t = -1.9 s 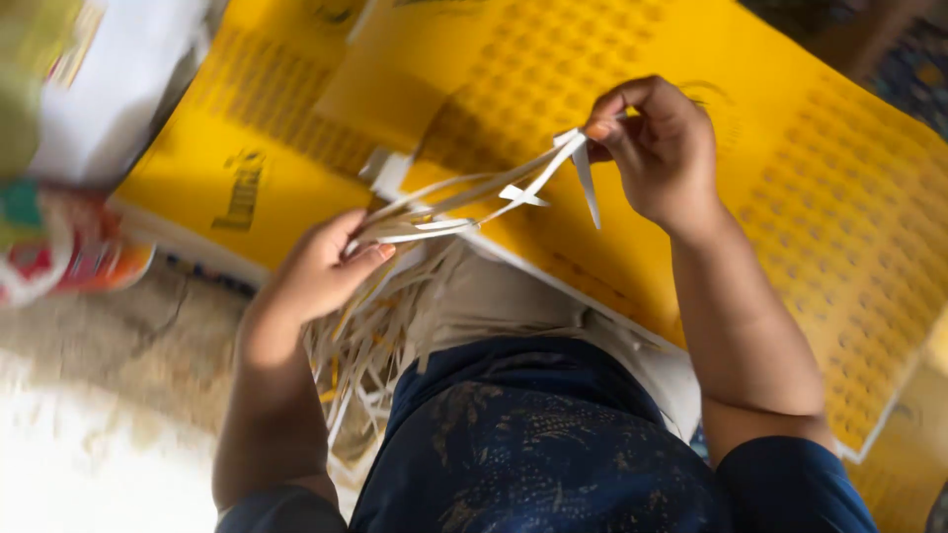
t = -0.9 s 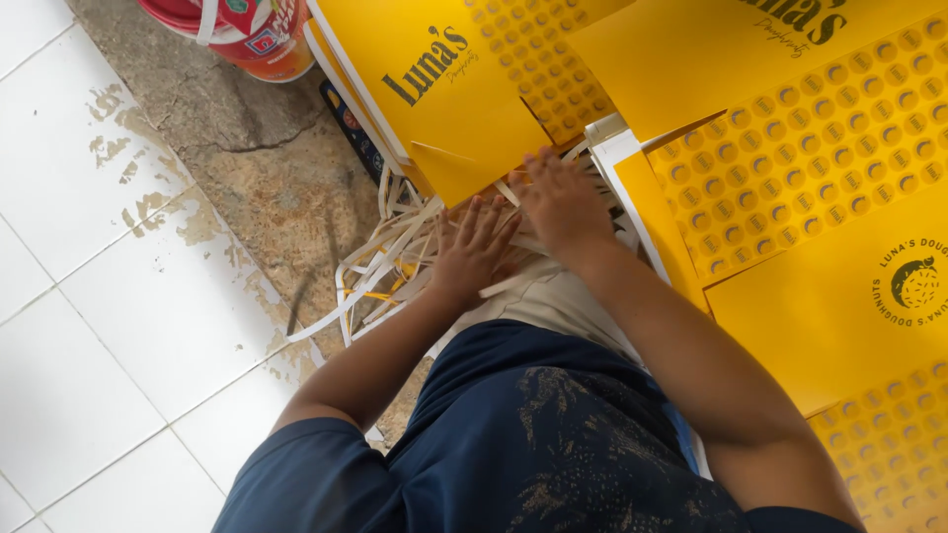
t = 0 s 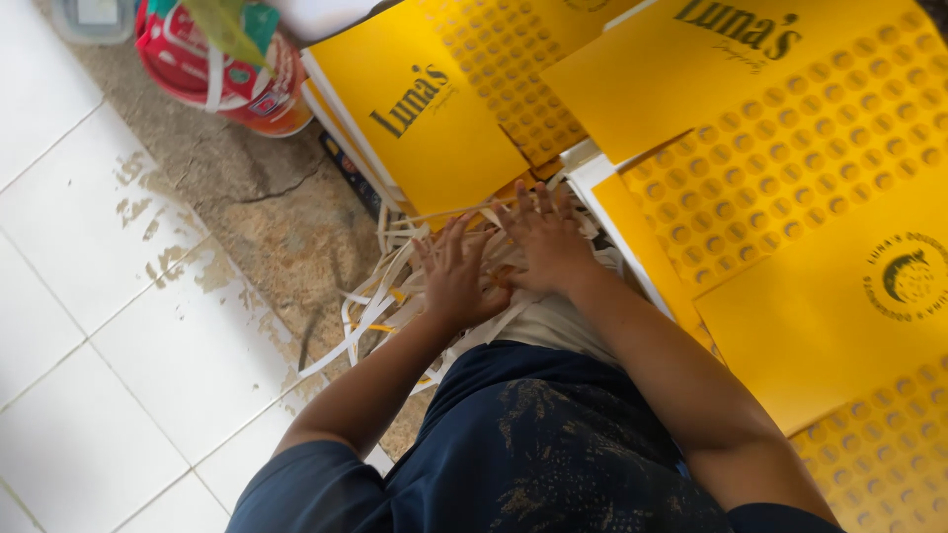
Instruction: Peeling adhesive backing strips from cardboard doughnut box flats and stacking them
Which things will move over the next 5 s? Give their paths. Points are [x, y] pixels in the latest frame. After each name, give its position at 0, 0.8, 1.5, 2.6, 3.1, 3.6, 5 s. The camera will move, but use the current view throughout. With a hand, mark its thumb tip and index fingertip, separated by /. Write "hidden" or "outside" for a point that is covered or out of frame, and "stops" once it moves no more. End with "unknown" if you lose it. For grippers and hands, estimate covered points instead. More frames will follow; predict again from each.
yellow Luna's doughnut box flat: [852, 244] [866, 243] [895, 250] [908, 246] [911, 255] [909, 253] [839, 240]
left hand: [519, 284]/[492, 227] [772, 299]/[818, 241] [766, 322]/[807, 203] [742, 314]/[793, 179] [737, 317]/[782, 178] [730, 313]/[777, 177] [566, 38]/[565, 48]
right hand: [502, 284]/[499, 209] [782, 397]/[853, 372] [940, 341]/outside outside outside outside outside

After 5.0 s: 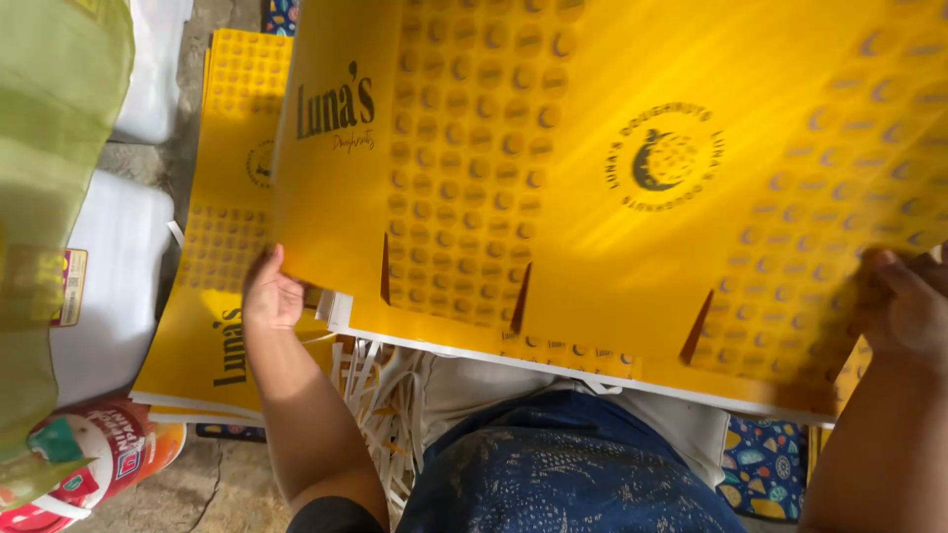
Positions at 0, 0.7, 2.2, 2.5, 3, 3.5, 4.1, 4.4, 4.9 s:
yellow Luna's doughnut box flat: [570, 185] [623, 206] [613, 204] [612, 212] [617, 208] stops
left hand: [276, 243]/[289, 240] [367, 301]/[360, 252] [372, 291]/[360, 245] [357, 255]/[358, 243] [352, 258]/[362, 242] [351, 252]/[364, 256] [327, 251]/[330, 235] [330, 270]/[340, 252] [346, 279]/[345, 257]
right hand: [876, 256]/[907, 252] [578, 245]/[585, 183] [463, 378]/[443, 323] [419, 385]/[431, 356] [385, 320]/[376, 273] [380, 325]/[351, 283] [384, 268]/[377, 206] [386, 264]/[377, 203] [389, 258]/[377, 201]

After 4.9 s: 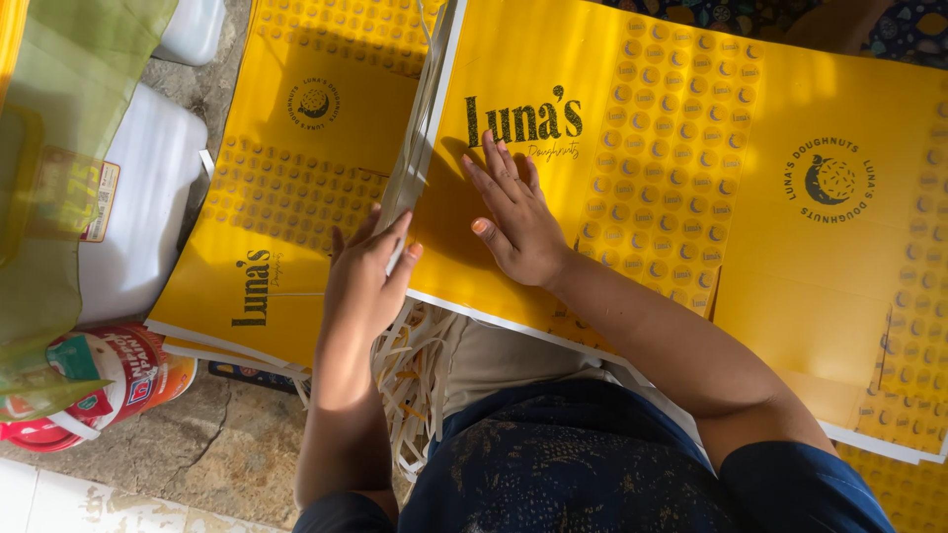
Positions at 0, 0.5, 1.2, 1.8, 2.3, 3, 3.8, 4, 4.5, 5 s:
yellow Luna's doughnut box flat: [729, 204] [729, 204] [729, 204] [729, 204] [729, 204] [724, 198] [718, 193] [712, 194] [717, 205] [719, 217]
left hand: [423, 237]/[417, 214] [460, 239]/[421, 188] [488, 52]/[422, 22] [467, 31]/[424, 14] [363, 131]/[384, 128] [429, 162]/[412, 134] [429, 174]/[418, 147] [429, 182]/[422, 162] [433, 212]/[433, 192] [433, 218]/[429, 200]
right hand: [471, 222]/[464, 159] [473, 220]/[466, 161] [574, 174]/[583, 122] [559, 168]/[554, 121] [556, 166]/[551, 123] [554, 162]/[545, 126] [497, 133]/[501, 97] [477, 46]/outside outside [500, 13]/outside

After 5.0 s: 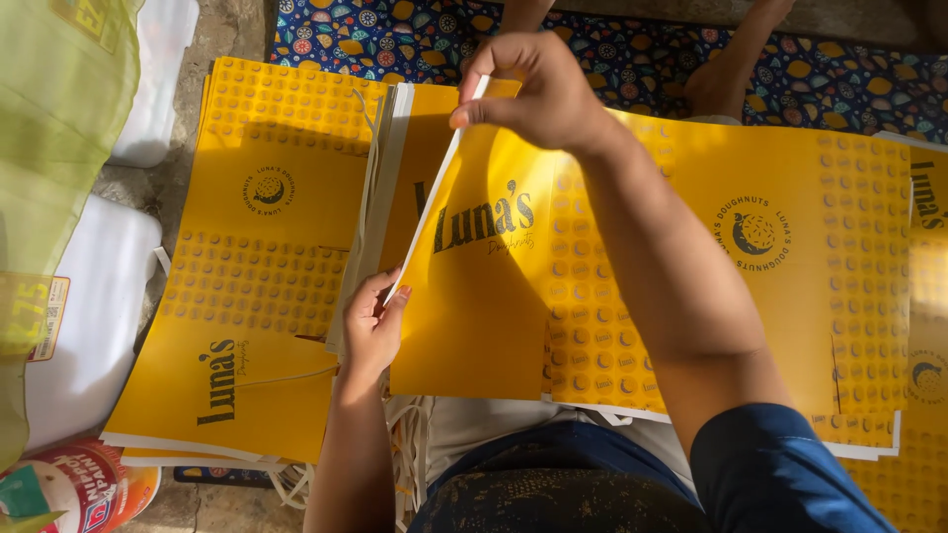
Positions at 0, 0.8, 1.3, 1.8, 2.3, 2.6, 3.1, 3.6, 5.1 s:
yellow Luna's doughnut box flat: [662, 264] [647, 245] [647, 248] [645, 244] [644, 246] [641, 242] [628, 232] [612, 249] [644, 267]
left hand: [403, 290]/[398, 273] [368, 278]/[352, 259] [358, 285]/[340, 269] [352, 285]/[334, 272] [351, 288]/[337, 271] [350, 282]/[336, 263] [330, 272]/[311, 247] [320, 268]/[301, 234] [320, 278]/[300, 254]
right hand: [443, 117]/[463, 92] [835, 213]/[854, 192] [882, 265]/[902, 259] [894, 268]/[889, 268] [895, 265]/[885, 267] [903, 285]/[897, 295] [896, 349]/[909, 318] [873, 356]/[883, 329] [724, 208]/[739, 164]

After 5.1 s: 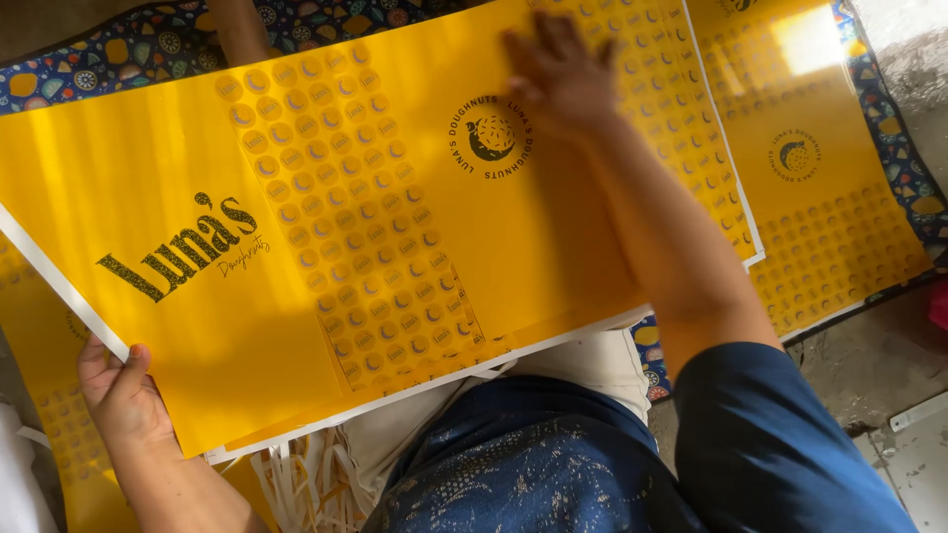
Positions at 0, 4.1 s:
yellow Luna's doughnut box flat: [412, 200] [384, 186]
left hand: [144, 348]/[104, 336] [90, 366]/[132, 335]
right hand: [502, 98]/[498, 45] [725, 186]/[735, 146]

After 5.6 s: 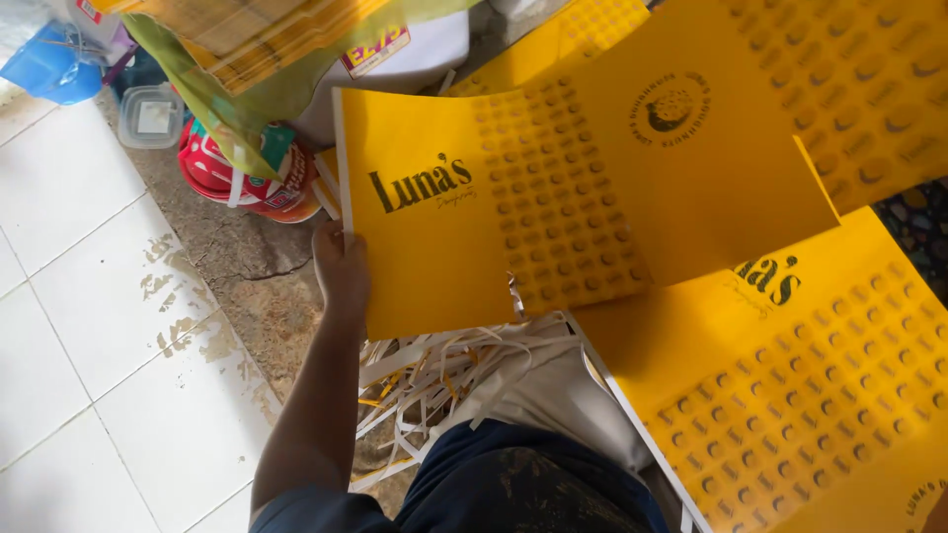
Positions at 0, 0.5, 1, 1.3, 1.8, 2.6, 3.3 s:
yellow Luna's doughnut box flat: [610, 170] [524, 97] [532, 120] [531, 116] [540, 119] [546, 113] [546, 113]
left hand: [359, 235]/[346, 221] [371, 235]/[358, 227] [392, 238]/[371, 231] [400, 243]/[370, 223] [397, 237]/[381, 225] [499, 165]/[458, 114] [754, 255]/[779, 214]

